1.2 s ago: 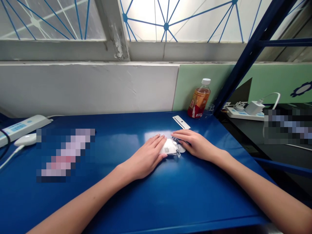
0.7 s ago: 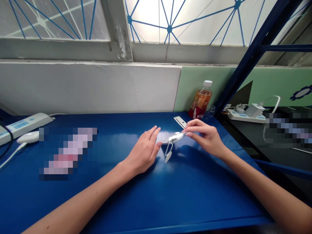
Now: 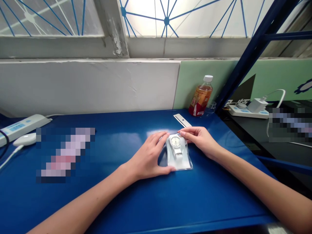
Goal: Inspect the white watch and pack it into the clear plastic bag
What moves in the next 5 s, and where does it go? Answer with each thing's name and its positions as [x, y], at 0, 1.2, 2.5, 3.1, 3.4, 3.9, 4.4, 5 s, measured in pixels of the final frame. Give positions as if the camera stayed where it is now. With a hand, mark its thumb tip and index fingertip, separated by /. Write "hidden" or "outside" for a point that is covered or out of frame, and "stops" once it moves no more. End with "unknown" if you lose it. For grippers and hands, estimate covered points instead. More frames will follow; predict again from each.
clear plastic bag with white insert and tag: [178, 153] [174, 153] [174, 152] [172, 151] [170, 152] [167, 149] stops
left hand: [174, 170]/[172, 135] [173, 170]/[169, 137] [173, 168]/[166, 136] [169, 163]/[165, 135] [161, 155]/[169, 139] [167, 161]/[163, 138] [166, 160]/[161, 137] [167, 163]/[165, 139]
right hand: [179, 133]/[177, 134] [179, 172]/[172, 134] [183, 170]/[175, 133] [178, 165]/[175, 133] [179, 148]/[180, 143] [180, 160]/[172, 139] [180, 163]/[172, 135] [179, 162]/[172, 135]

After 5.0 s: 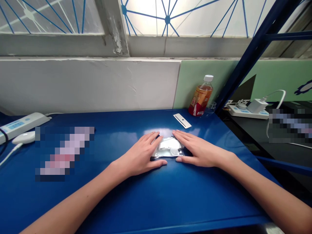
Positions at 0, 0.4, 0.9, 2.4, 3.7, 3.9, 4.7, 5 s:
white wristwatch: [172, 144] hidden hidden hidden [174, 140] [176, 140] [187, 139] [192, 131]
clear plastic bag with white insert and tag: [167, 147] [166, 144] [168, 146] [168, 146] [161, 142] stops
left hand: [167, 162]/[164, 138] [164, 151]/[165, 140] [165, 156]/[166, 136] [166, 156]/[162, 138] [161, 152]/[160, 134] [160, 151]/[160, 135] [162, 151]/[159, 135] [164, 153]/[159, 135]
right hand: [178, 162]/[172, 134] [179, 150]/[169, 145] [178, 137]/[174, 134] [181, 143]/[171, 134] [179, 143]/[173, 138] [183, 142]/[177, 139] [183, 143]/[180, 138] [185, 130]/[191, 134]

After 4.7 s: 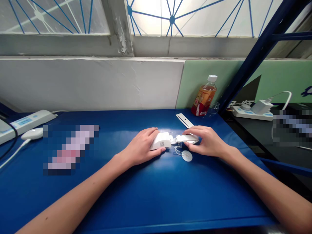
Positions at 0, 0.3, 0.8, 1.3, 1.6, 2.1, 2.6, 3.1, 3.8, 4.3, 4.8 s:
white wristwatch: [189, 138] [195, 131] [195, 130] [180, 123] [169, 113] [170, 121] stops
clear plastic bag with white insert and tag: [163, 141] [163, 143] [167, 145] [168, 146] [167, 147] [154, 139] stops
left hand: [165, 149]/[161, 134] [166, 152]/[162, 134] [170, 156]/[165, 134] [169, 149]/[169, 135] [165, 138]/[173, 137] [176, 135]/[185, 144] [180, 138]/[188, 146] [176, 137]/[185, 145] [175, 137]/[188, 146] [173, 137]/[185, 144] [173, 138]/[188, 147]
right hand: [186, 142]/[183, 137] [188, 129]/[194, 133] [196, 119]/[187, 122] [173, 111]/[162, 111] [168, 102]/[160, 99] [170, 110]/[157, 110] [176, 105]/[156, 116] [182, 102]/[158, 117] [181, 105]/[157, 119] [184, 104]/[158, 113] [183, 105]/[157, 115]

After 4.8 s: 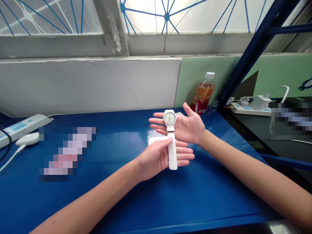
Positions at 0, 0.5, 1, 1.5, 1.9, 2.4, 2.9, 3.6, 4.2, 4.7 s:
left hand: [172, 137]/[187, 146] [171, 138]/[184, 146] [172, 138]/[185, 146] [171, 138]/[185, 146] [172, 135]/[182, 142] [181, 140]/[187, 145] [177, 138]/[190, 146] [176, 141]/[189, 146] [174, 140]/[187, 144] [174, 143]/[188, 146]
right hand: [180, 104]/[155, 115] [181, 102]/[155, 117] [182, 102]/[154, 118] [178, 105]/[154, 117] [172, 112]/[157, 114] [166, 113]/[158, 114] [165, 122]/[155, 115] [181, 99]/[155, 117] [182, 100]/[155, 116] [177, 104]/[154, 118]

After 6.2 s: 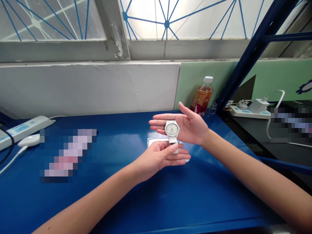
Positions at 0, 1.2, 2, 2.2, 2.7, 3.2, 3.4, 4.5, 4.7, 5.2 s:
white wristwatch: [172, 130] [170, 129] [180, 140] [181, 138] [186, 137] [188, 136] [190, 135] [181, 144] [177, 144] hidden
clear plastic bag with white insert and tag: [153, 142] [153, 142] [153, 142] [170, 149] [166, 146] [166, 144] [166, 143] [168, 146] stops
left hand: [183, 144]/[186, 147] [175, 139]/[182, 146] [168, 146]/[175, 139] [171, 149]/[172, 129] [167, 154]/[165, 139] [166, 151]/[165, 138] [167, 151]/[166, 138] [167, 155]/[168, 139] stops
right hand: [177, 102]/[155, 118] [179, 102]/[157, 118] [180, 139]/[177, 138] [183, 136]/[180, 135] [189, 132]/[186, 133] [189, 134]/[188, 134] [191, 132]/[190, 133] [187, 148]/[179, 146] [181, 151]/[175, 149] [185, 148]/[177, 146]

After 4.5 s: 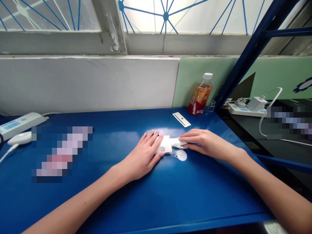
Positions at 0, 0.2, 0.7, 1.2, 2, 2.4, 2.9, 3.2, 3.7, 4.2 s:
right hand: [185, 146]/[177, 144] [179, 149]/[173, 147] [183, 146]/[175, 144] [173, 156]/[174, 133] [182, 140]/[177, 132] [175, 155]/[168, 140] [172, 164]/[167, 141] [172, 166]/[167, 141] [170, 172]/[165, 141] [182, 142]/[172, 140]

